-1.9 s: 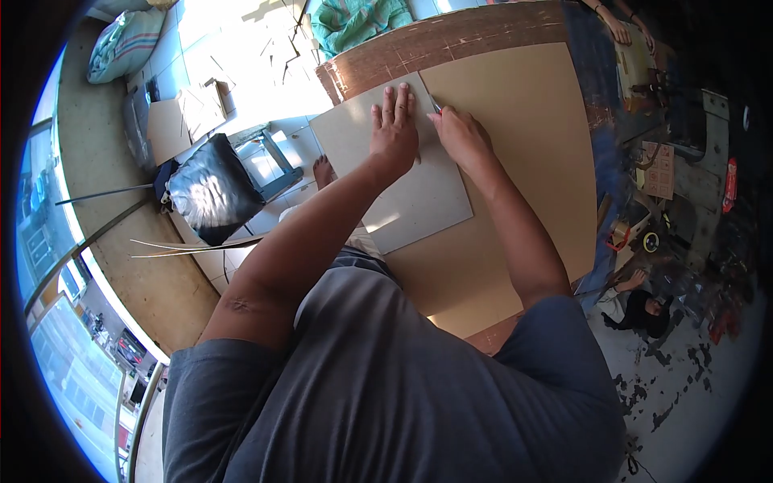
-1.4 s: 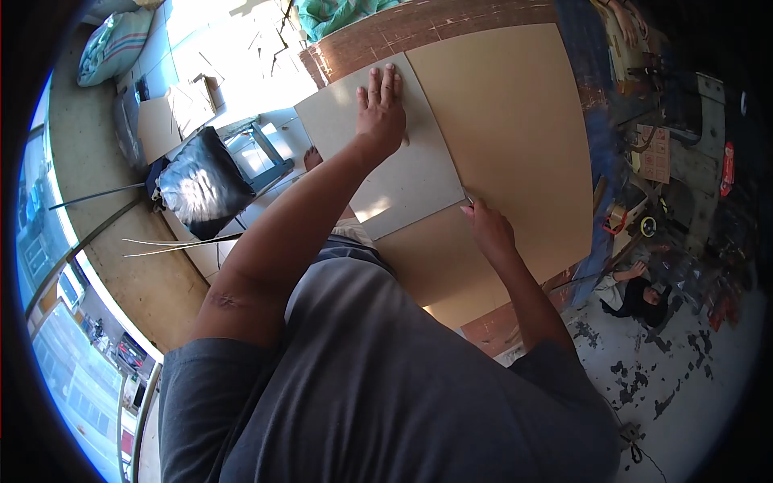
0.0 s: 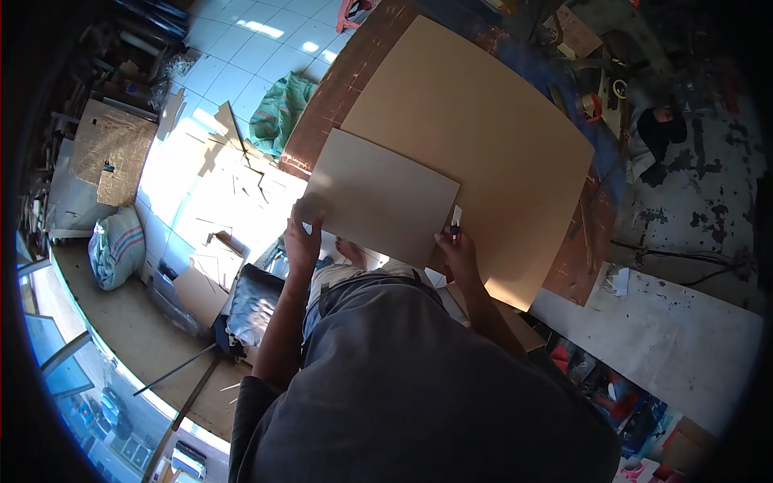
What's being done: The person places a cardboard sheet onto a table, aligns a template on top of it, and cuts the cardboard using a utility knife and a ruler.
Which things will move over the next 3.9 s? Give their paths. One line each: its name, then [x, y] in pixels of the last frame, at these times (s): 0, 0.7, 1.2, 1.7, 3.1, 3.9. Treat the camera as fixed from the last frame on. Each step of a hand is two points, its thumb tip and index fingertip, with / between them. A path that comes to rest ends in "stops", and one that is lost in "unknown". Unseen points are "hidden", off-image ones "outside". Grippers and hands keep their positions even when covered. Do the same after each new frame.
red utility knife: [455, 226] [530, 204] [570, 216] [589, 229] [639, 300] [600, 272]
grey rectangular template board: [382, 197] [478, 149] [480, 135] stops
large brown cardboard sheet: [459, 163] [473, 167] [477, 172] [474, 173] [458, 183] [453, 180]
long brown and yellow ruler: [588, 223] [588, 223] [588, 223] [586, 193] [614, 244] [542, 190]
left hand: [321, 217]/[304, 201] [336, 221]/[346, 222] [367, 227]/[368, 227] [329, 216]/[330, 217] [346, 222]/[352, 229] [337, 226]/[323, 233]
right hand: [439, 234]/[444, 234] [514, 197]/[518, 202] [562, 210]/[561, 211] [585, 227]/[598, 221] [634, 292]/[634, 301] [590, 265]/[591, 273]

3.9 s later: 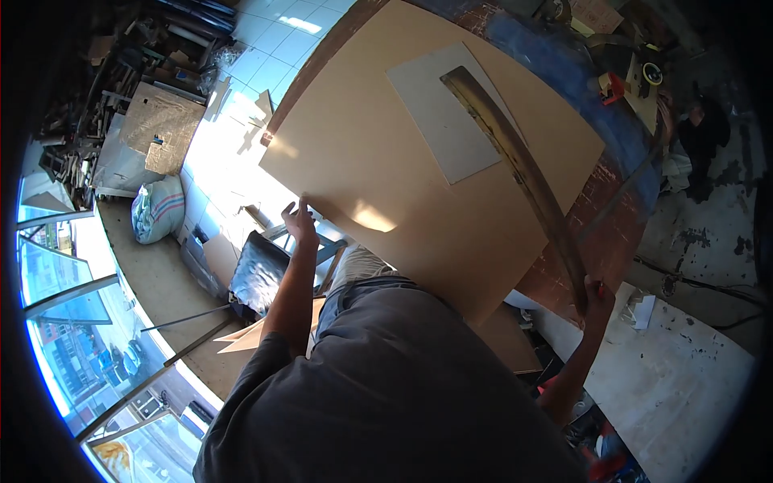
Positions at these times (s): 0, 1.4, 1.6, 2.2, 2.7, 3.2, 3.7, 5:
red utility knife: [601, 290] [466, 209] [466, 207] [499, 237] [494, 254] stops
long brown and yellow ruler: [529, 175] [372, 151] [373, 149] [404, 166] [411, 170] [409, 169] [395, 164] [392, 164]
left hand: [302, 196]/[294, 202] [330, 128]/[310, 110] stops
right hand: [588, 277]/[591, 289] [452, 206]/[467, 201] [452, 206]/[467, 201] [487, 237]/[500, 223] [493, 258]/[501, 234] [494, 254]/[500, 232] [488, 249]/[498, 231] [486, 248]/[499, 232]

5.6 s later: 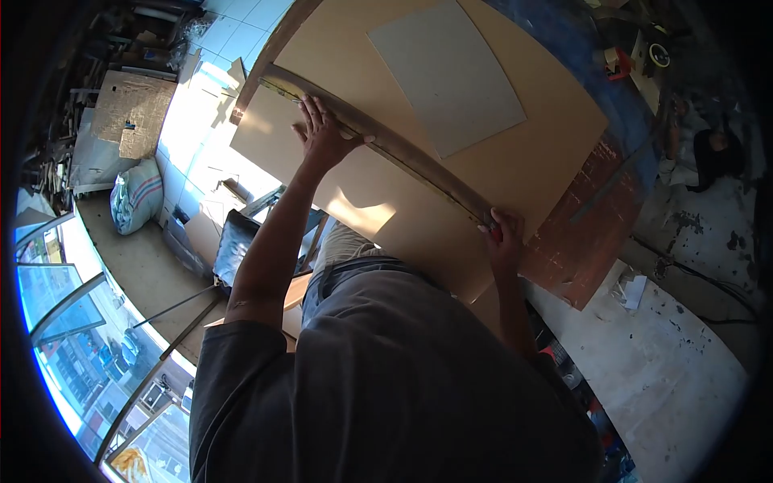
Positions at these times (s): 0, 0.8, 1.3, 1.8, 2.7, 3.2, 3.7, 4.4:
red utility knife: [495, 232] [305, 64] [278, 67] [316, 86] [460, 180] [346, 81] [279, 65] [366, 115]
long brown and yellow ruler: [386, 142] [361, 132] [358, 129] [355, 126] hidden hidden [351, 128] [357, 130]
right hand: [482, 228]/[495, 210] [301, 72]/[320, 70] [272, 72]/[293, 71] [311, 93]/[331, 90] [455, 189]/[473, 184] [339, 88]/[365, 90] [273, 70]/[296, 70] [361, 120]/[383, 121]

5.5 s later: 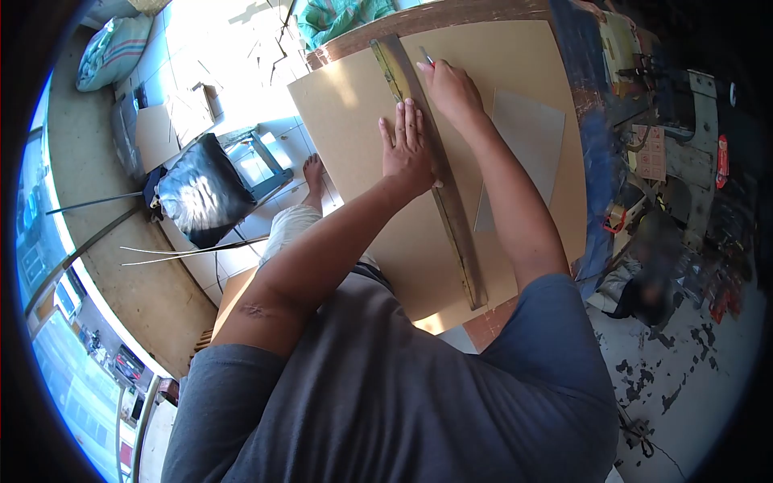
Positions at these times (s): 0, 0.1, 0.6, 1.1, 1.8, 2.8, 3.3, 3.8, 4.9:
red utility knife: [430, 60] [414, 43] [410, 54] [456, 171] [492, 285] [501, 180] [419, 48] [405, 45] [480, 240]
right hand: [426, 66]/[438, 78] [410, 49]/[422, 62] [404, 59]/[415, 70] [451, 175]/[462, 182] [487, 284]/[497, 289] [498, 187]/[498, 193] [418, 52]/[430, 63] [401, 50]/[411, 63] [475, 245]/[485, 249]

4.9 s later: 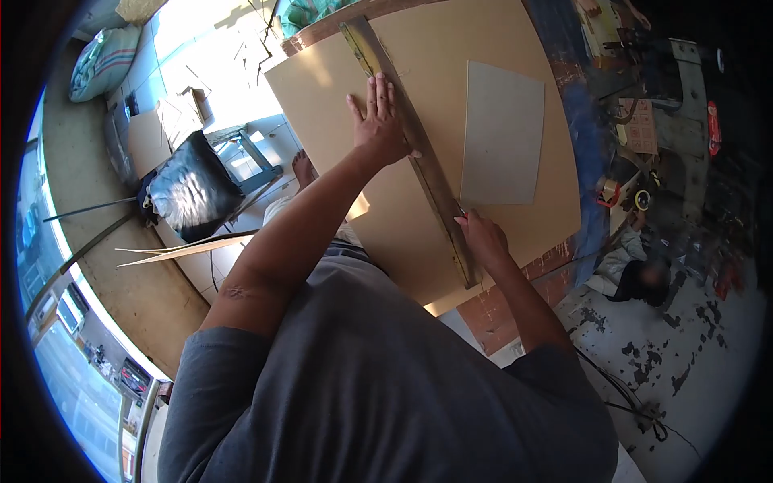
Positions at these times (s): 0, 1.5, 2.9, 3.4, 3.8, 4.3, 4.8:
red utility knife: [464, 213] [468, 266] [527, 218] [446, 83] [376, 31] stops
long brown and yellow ruler: [420, 152] [396, 158] [476, 108] stops
left hand: [417, 154]/[389, 86] [385, 139]/[363, 100] [301, 132]/[293, 131] [346, 45]/[314, 15] [351, 50]/[317, 20] stops
right hand: [459, 218]/[470, 222] [447, 276]/[469, 266] [513, 209]/[523, 216] [435, 86]/[444, 96] [370, 32]/[386, 45] [365, 32]/[382, 44] [368, 40]/[383, 47]

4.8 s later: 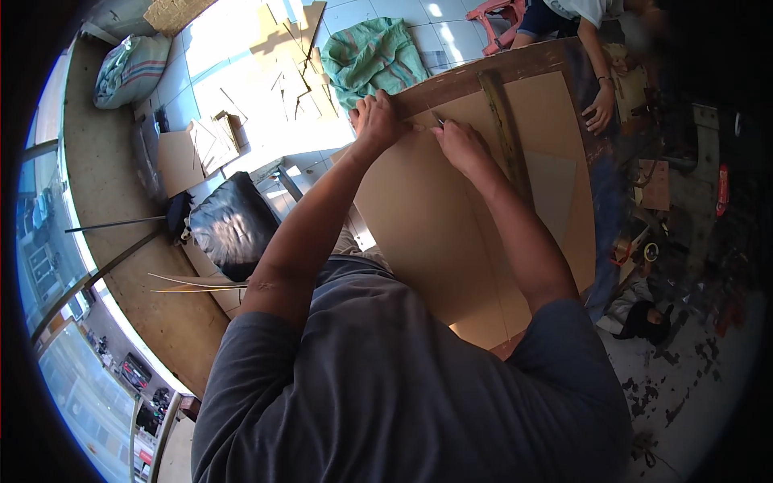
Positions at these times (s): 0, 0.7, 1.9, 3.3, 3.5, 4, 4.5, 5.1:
red utility knife: [440, 123] [456, 154] [495, 277] [619, 281] [632, 286] [538, 317] [571, 369] [476, 455]
large brown cardboard sheet: [479, 217] [477, 219] [516, 230] [605, 367] stops
narrower brown cardboard piece: hidden hidden [423, 240] [458, 270] [453, 263] [487, 290] [567, 334] [507, 420]
left hand: [417, 130]/[381, 99] [417, 130]/[381, 100] [357, 159]/[327, 158] [397, 211]/[414, 205] [383, 201]/[400, 193] [415, 198]/[433, 185] [521, 262]/[522, 256] [522, 281]/[520, 277]
right hand: [436, 129]/[447, 134] [452, 161]/[462, 166] [482, 275]/[494, 268] [611, 281]/[604, 272] [625, 274]/[615, 275] [529, 323]/[529, 310] [570, 363]/[569, 358] [489, 445]/[482, 445]

